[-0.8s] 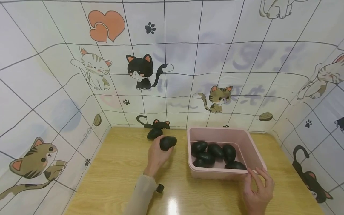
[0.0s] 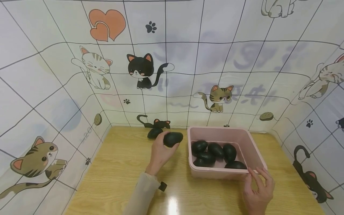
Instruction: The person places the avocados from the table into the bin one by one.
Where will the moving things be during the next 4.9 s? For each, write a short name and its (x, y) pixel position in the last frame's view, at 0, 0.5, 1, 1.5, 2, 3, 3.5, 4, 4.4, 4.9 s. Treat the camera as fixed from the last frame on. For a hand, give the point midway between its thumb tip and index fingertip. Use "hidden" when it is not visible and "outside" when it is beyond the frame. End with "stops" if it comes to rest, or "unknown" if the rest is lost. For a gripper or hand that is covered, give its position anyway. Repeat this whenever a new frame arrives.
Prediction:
dark green avocado: (173, 139) (180, 139) (189, 141) (198, 144) (205, 148) (208, 148) stops
left hand: (176, 138) (184, 138) (194, 140) (202, 143) (201, 141) (181, 141) (177, 140) (173, 139) (170, 139) (166, 138)

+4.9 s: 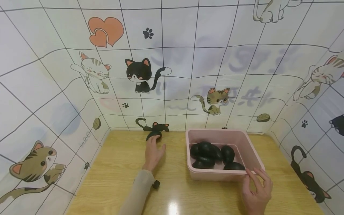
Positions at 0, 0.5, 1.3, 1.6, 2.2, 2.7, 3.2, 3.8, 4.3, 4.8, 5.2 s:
dark green avocado: (154, 136) (155, 137) (155, 136) (155, 136) (154, 136) (155, 138) (158, 139) (157, 140) stops
left hand: (164, 140) (159, 139) (156, 137) (156, 136) (158, 136) (160, 138) (161, 139) (161, 139) stops

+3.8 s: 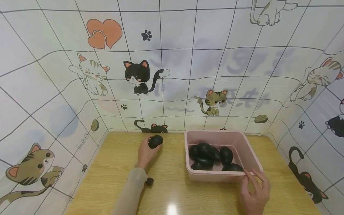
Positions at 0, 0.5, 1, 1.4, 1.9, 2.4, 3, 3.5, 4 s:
dark green avocado: (155, 142) (155, 142) (155, 144) (156, 144) (158, 146) (161, 147) (163, 148) (165, 148) (168, 148)
left hand: (160, 141) (159, 141) (158, 143) (160, 143) (162, 145) (165, 146) (167, 147) (169, 148) (172, 147)

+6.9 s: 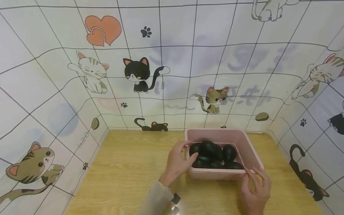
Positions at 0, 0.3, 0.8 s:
left hand: (197, 148) (195, 151) (190, 155)

